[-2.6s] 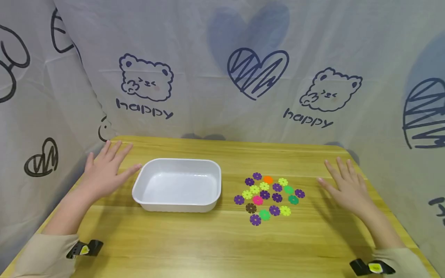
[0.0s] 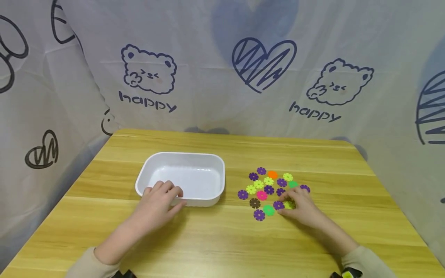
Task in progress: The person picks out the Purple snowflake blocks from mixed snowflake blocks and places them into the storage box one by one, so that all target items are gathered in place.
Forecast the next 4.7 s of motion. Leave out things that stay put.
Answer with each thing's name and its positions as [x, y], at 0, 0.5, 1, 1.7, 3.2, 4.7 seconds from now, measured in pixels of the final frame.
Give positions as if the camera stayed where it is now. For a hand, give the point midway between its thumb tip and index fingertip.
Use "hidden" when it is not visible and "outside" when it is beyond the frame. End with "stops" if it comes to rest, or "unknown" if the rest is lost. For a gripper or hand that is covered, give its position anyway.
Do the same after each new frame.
purple snowflake block: [279, 205] [279, 205] [276, 206] [260, 186] [181, 154] [169, 178]
right hand: [274, 203] [274, 203] [273, 202] [257, 185] [186, 153] [208, 157]

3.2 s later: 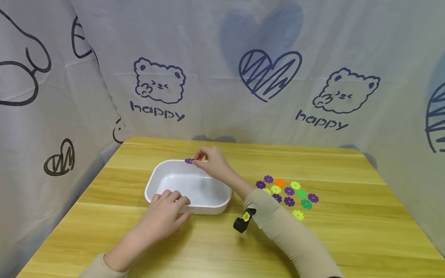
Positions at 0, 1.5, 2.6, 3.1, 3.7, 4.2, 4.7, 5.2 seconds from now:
purple snowflake block: [189, 161] [177, 184] stops
purple snowflake block: [266, 223] [266, 223] [266, 223] [266, 223] [268, 219] [268, 218] [269, 219] [255, 207]
right hand: [194, 160] [215, 164] [264, 208] [265, 220] [266, 219] [264, 215] [266, 215] [255, 204]

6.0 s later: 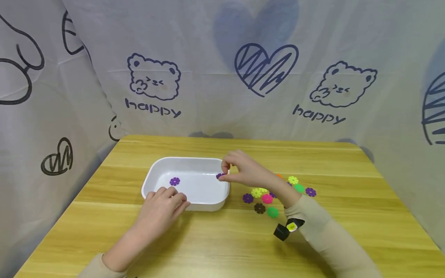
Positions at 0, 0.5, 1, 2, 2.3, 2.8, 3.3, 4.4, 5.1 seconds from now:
purple snowflake block: [220, 176] [200, 162] [191, 172] [189, 184] stops
purple snowflake block: [248, 198] [248, 198] [248, 198] [248, 198] [248, 198] [248, 198] [248, 198] [247, 187] [227, 171]
right hand: [222, 175] [203, 163] [190, 167] [216, 168] [235, 172] [243, 191] [244, 195] [244, 186] [226, 169]

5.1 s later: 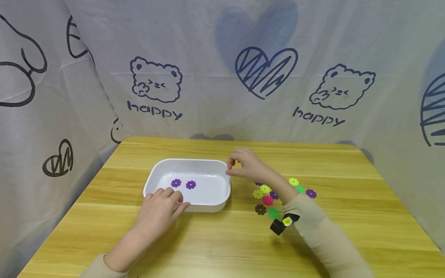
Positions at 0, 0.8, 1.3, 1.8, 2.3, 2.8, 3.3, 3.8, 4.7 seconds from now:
purple snowflake block: [228, 171] [198, 173] [202, 185] stops
right hand: [227, 170] [198, 172] [203, 169] [223, 167] [252, 169] [270, 182] [282, 193] stops

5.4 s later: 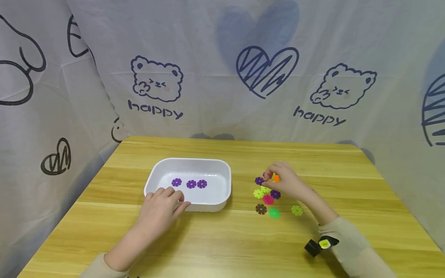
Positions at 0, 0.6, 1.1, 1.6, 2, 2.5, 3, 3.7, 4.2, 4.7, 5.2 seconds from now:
dark purple snowflake block: [264, 182] [236, 174] [221, 171] [218, 180] stops
dark purple snowflake block: [259, 181] [259, 181] [259, 181] [259, 181] [259, 181] [259, 181] [259, 181] [260, 181] [253, 174] [227, 164] [204, 174]
right hand: [261, 180] [236, 171] [221, 168] [219, 167] [237, 166] [258, 172] [256, 178] [258, 176] [252, 172] [228, 165] [206, 172]

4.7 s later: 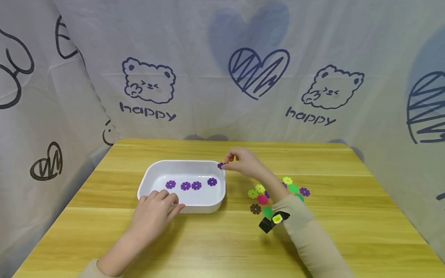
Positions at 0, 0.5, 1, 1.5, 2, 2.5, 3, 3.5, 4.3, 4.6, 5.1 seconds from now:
dark purple snowflake block: [221, 165] [198, 175] [204, 187] stops
dark purple snowflake block: [267, 195] [267, 195] [267, 195] [267, 195] [267, 195] [267, 195] [267, 195] [269, 194] [269, 194] [265, 189] [257, 178]
right hand: [222, 165] [200, 173] [204, 175] [224, 168] [256, 175] [269, 190] [268, 192] [266, 192] [268, 192] [265, 187] [257, 178]

